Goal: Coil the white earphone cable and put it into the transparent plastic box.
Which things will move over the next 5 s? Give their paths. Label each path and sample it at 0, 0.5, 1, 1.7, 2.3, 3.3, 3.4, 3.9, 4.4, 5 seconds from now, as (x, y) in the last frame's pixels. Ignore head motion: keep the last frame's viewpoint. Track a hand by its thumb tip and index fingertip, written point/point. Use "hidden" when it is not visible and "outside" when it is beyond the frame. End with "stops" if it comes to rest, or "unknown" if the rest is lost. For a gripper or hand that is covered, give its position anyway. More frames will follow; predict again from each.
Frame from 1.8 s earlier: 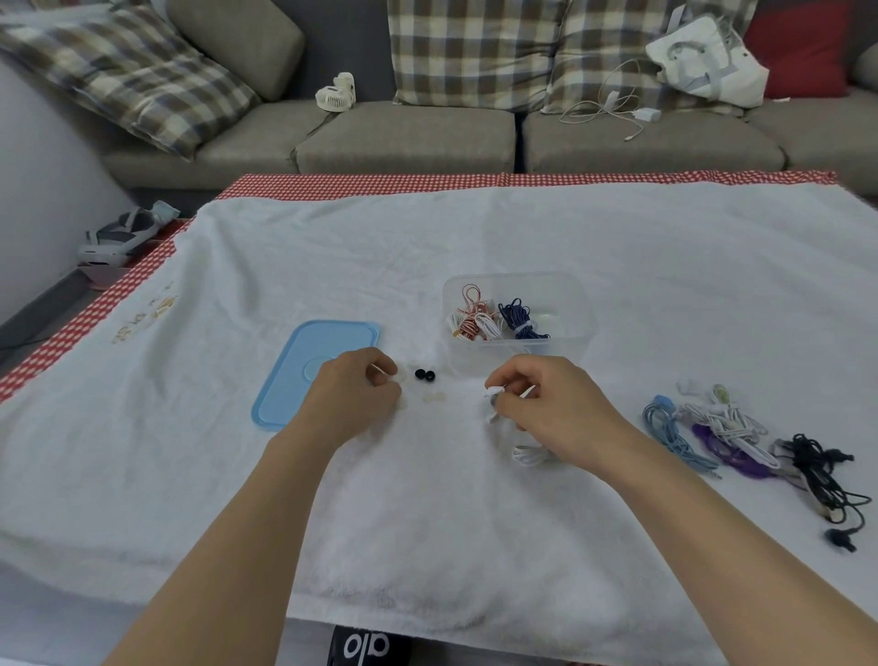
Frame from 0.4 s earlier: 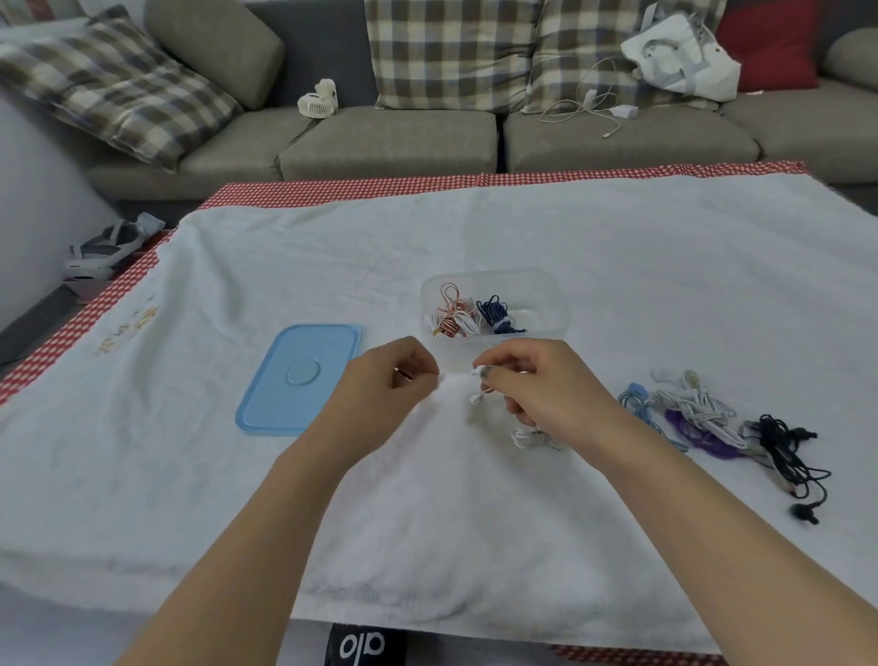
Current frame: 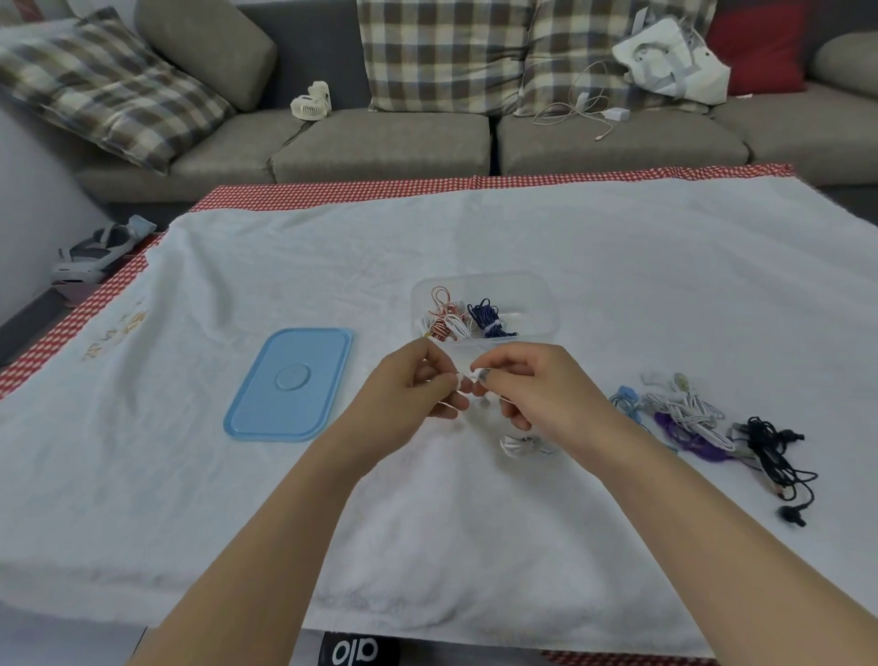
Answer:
left hand: (452, 376)/(449, 381) (468, 387)/(467, 378) (453, 386)/(467, 375) (472, 355)/(483, 357) (471, 349)/(487, 356) (474, 354)/(485, 376) (468, 356)/(488, 374) (453, 374)/(471, 364) (460, 369)/(470, 361) (477, 359)/(484, 354)
right hand: (486, 374)/(471, 373) (484, 375)/(482, 375) (485, 373)/(482, 371) (491, 361)/(495, 361) (489, 353)/(486, 357) (487, 359)/(483, 352) (492, 358)/(488, 348) (490, 368)/(488, 366) (494, 359)/(494, 360) (496, 359)/(494, 358)

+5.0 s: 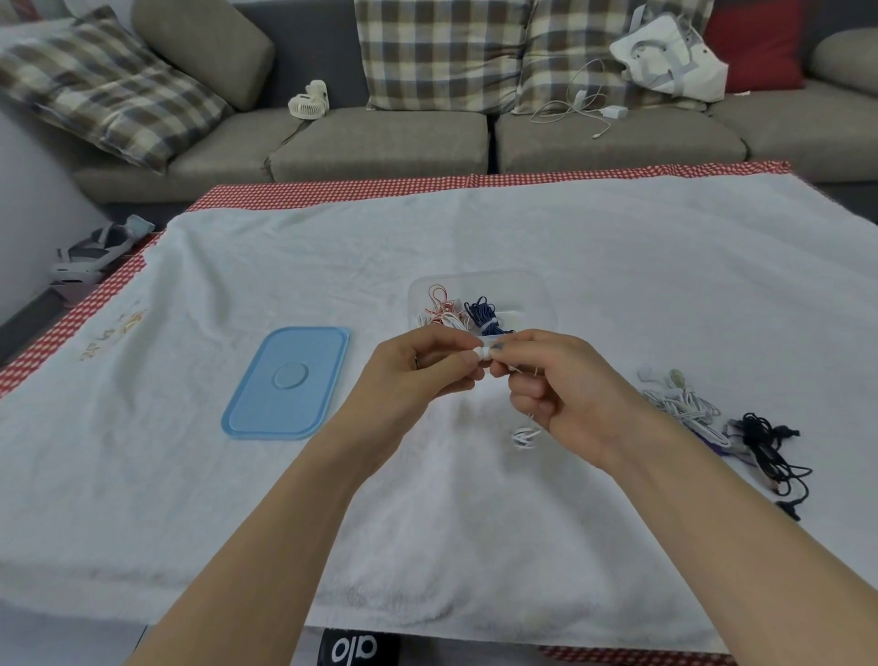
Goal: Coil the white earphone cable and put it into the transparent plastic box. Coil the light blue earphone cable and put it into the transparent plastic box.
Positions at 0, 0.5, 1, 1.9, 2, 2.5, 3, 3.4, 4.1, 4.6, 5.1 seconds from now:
small white earphones: (524, 433) (520, 436) (503, 386) (469, 313) stops
light blue earphones: (622, 395) (622, 395) (622, 395) (622, 395) (622, 395) (614, 417) (527, 420) (520, 420) (506, 425) (471, 427) (492, 423)
left hand: (472, 357)/(480, 352) (481, 357)/(492, 348) (512, 410)/(518, 399) (450, 314)/(457, 291) (450, 313)/(455, 290) (496, 406)/(499, 389) (512, 405)/(513, 404) (488, 399)/(497, 395) (393, 392)/(409, 387) (388, 394)/(396, 382) (418, 384)/(415, 383)
right hand: (492, 357)/(490, 356) (490, 353)/(489, 359) (507, 319)/(512, 319) (540, 272)/(537, 307) (581, 286)/(565, 291) (619, 416)/(606, 393) (536, 405)/(510, 379) (502, 379)/(492, 392) (472, 391)/(471, 393) (459, 395)/(448, 391) (470, 377)/(457, 380)

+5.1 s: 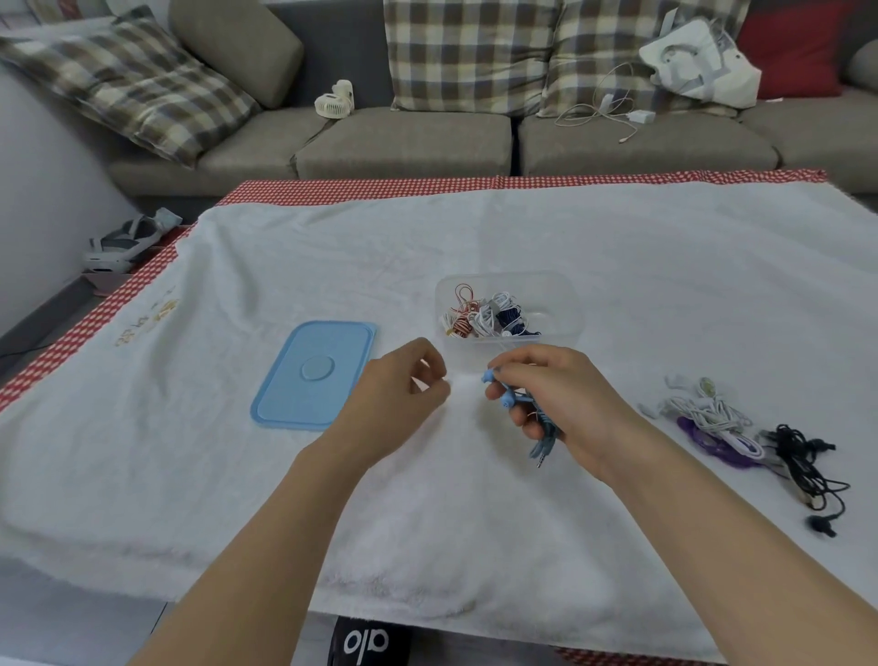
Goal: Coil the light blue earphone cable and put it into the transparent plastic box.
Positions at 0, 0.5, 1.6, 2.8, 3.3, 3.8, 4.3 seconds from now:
light blue earphones: (532, 419) (534, 417) (548, 408) (556, 407) (548, 405) stops
left hand: (445, 381)/(442, 379) (491, 383)/(484, 383) (491, 370)/(490, 365) (508, 359)/(511, 356) (499, 355)/(504, 356) (495, 356)/(495, 355) (496, 347)/(501, 347)
right hand: (499, 375)/(485, 378) (501, 372)/(492, 375) (504, 362)/(501, 367) (512, 347)/(514, 358) (507, 349)/(504, 354) (504, 349)/(503, 356) (509, 344)/(526, 350)

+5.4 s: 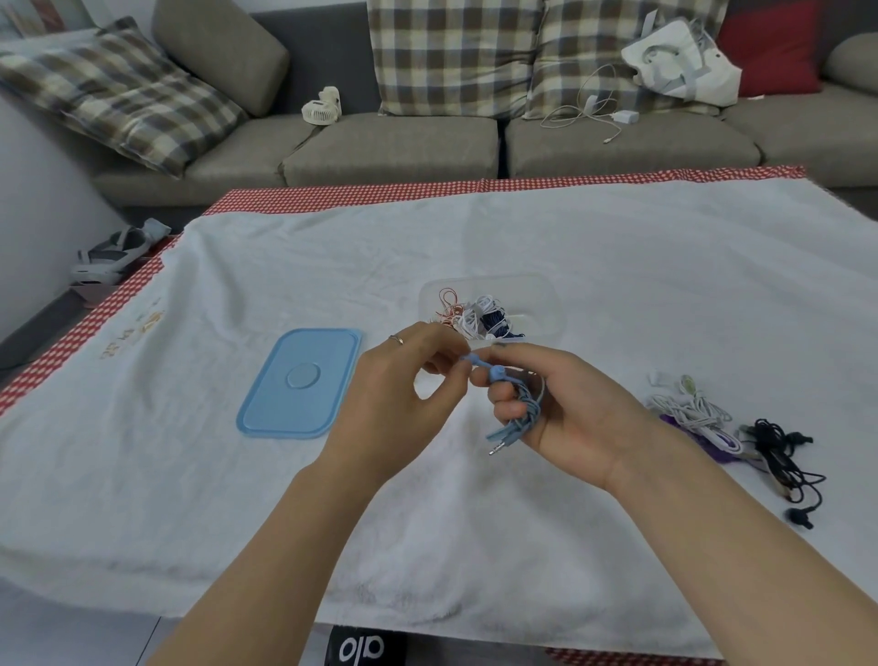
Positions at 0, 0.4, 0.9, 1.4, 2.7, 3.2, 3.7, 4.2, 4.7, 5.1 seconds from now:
light blue earphones: (519, 408) (509, 416) (506, 415) (513, 412) (530, 406) (538, 405) (532, 406) (529, 406) (529, 407) (518, 406)
left hand: (463, 358)/(465, 353) (409, 384)/(416, 357) (403, 385)/(414, 370) (447, 373)/(450, 373) (487, 366)/(492, 357) (496, 360)/(500, 350) (491, 362)/(494, 354) (495, 352)/(492, 351) (490, 355)/(487, 350) (482, 355)/(482, 344)
right hand: (480, 355)/(458, 362) (481, 385)/(478, 372) (490, 386)/(481, 369) (498, 378)/(490, 366) (505, 365)/(498, 363) (506, 357)/(487, 350) (499, 358)/(487, 352) (498, 355)/(488, 348) (497, 355)/(482, 344) (495, 357)/(474, 350)

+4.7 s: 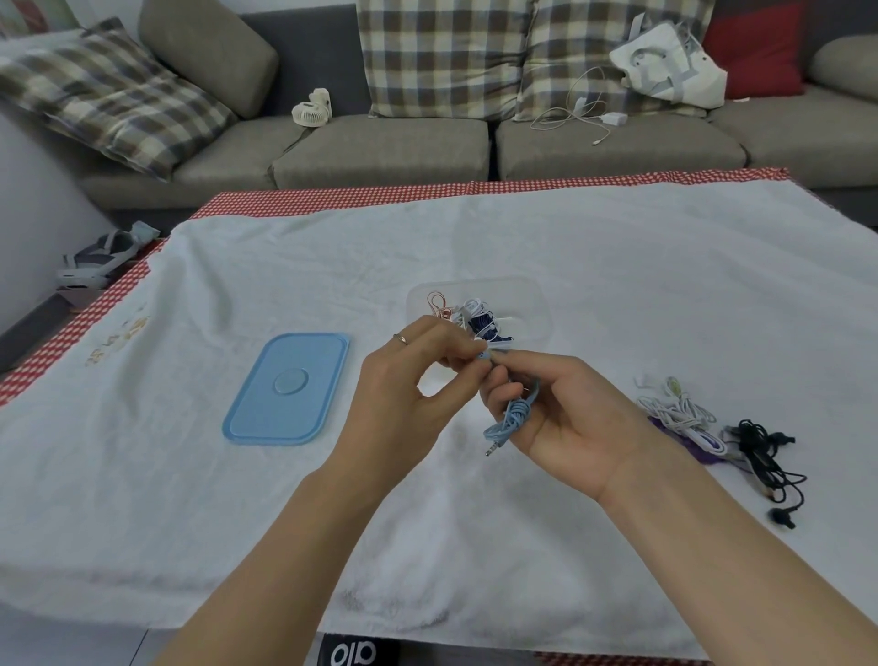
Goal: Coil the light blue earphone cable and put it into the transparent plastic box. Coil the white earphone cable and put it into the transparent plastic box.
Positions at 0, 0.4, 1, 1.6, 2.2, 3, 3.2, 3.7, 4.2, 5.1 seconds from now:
light blue earphones: (514, 412) (504, 411) (489, 294) (480, 321) stops
larger white earphones: (679, 409) (679, 409) (679, 409) (679, 409) (640, 400) (545, 437) (536, 435) (487, 427) (470, 426) (461, 402)
left hand: (475, 360)/(473, 355) (468, 360)/(468, 350) (447, 293)/(446, 293) (460, 318)/(463, 315) (529, 427)/(530, 403) (510, 398)/(507, 392) (476, 401)/(485, 402) (357, 419)/(363, 402) (363, 410)/(363, 391) (385, 366)/(398, 362)
right hand: (482, 360)/(467, 350) (480, 362)/(460, 355) (489, 294)/(487, 266) (550, 325)/(527, 297) (646, 398)/(631, 389) (520, 405)/(505, 403) (498, 403)/(491, 408) (461, 401)/(450, 398) (448, 405)/(436, 397) (442, 373)/(439, 376)

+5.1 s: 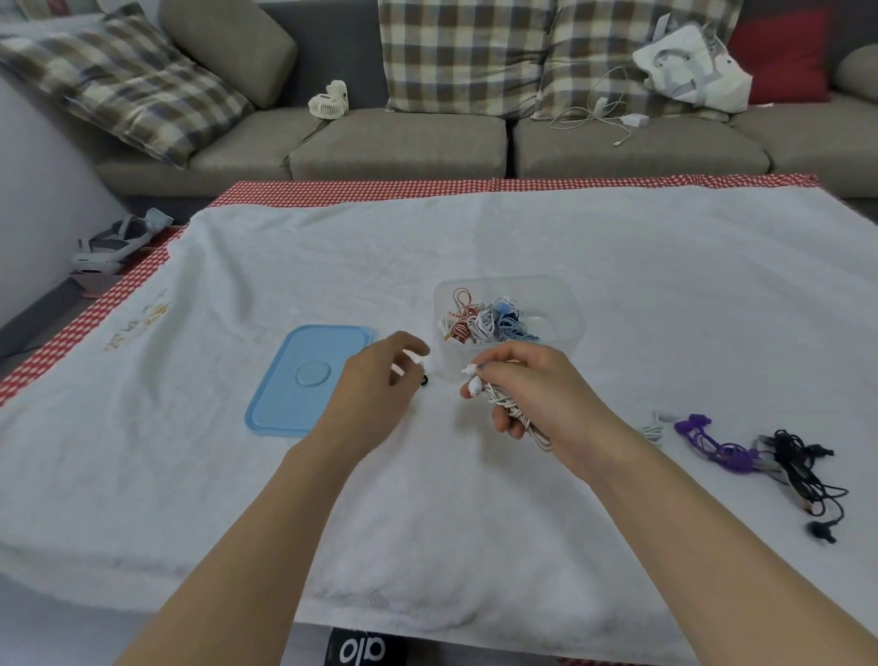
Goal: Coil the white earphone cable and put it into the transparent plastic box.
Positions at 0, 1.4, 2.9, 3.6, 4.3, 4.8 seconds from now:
larger white earphones: (503, 401) (540, 402) (520, 398) (531, 395) (545, 394) (548, 395)
left hand: (412, 362)/(425, 358) (492, 378)/(495, 372) (383, 370)/(388, 352) (462, 366)/(472, 360) (500, 380)/(506, 362) (501, 376)/(505, 360)
right hand: (474, 371)/(470, 374) (510, 379)/(497, 372) (488, 366)/(479, 349) (503, 366)/(496, 353) (513, 367)/(516, 354) (516, 359)/(519, 353)

